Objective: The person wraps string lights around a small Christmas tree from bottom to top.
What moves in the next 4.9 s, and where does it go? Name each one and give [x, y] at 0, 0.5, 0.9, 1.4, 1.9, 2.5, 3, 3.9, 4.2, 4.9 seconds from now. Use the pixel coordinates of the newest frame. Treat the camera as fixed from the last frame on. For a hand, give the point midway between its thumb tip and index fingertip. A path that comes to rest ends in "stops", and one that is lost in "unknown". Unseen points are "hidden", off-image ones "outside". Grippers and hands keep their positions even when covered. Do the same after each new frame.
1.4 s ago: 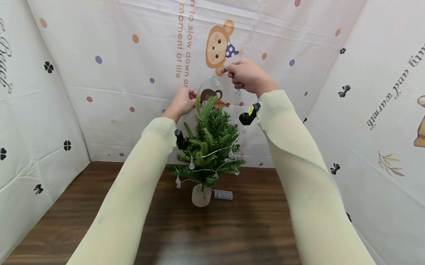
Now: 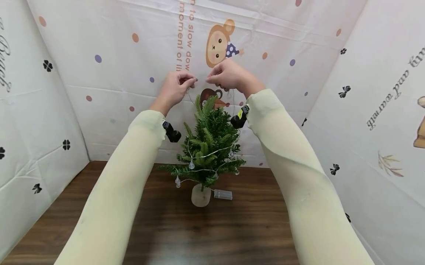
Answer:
left hand: [199, 79] [179, 86] [169, 99] [171, 124] [188, 134] [197, 134] [216, 125] [222, 133] [220, 111] [221, 89]
right hand: [207, 80] [225, 82] [232, 79] [236, 104] [267, 126] [277, 130] [264, 126] [239, 107] [233, 101] [228, 91]

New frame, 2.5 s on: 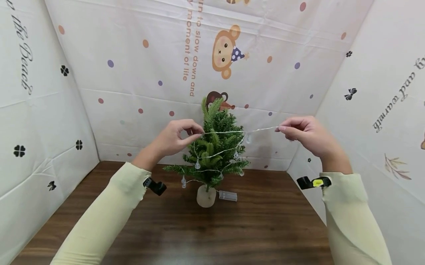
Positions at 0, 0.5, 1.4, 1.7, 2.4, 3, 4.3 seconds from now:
left hand: [203, 135] [221, 125] [227, 133] [225, 112] [227, 91] [234, 90] [219, 94]
right hand: [282, 130] [268, 127] [244, 108] [238, 103] [234, 93] [238, 90] [231, 105]

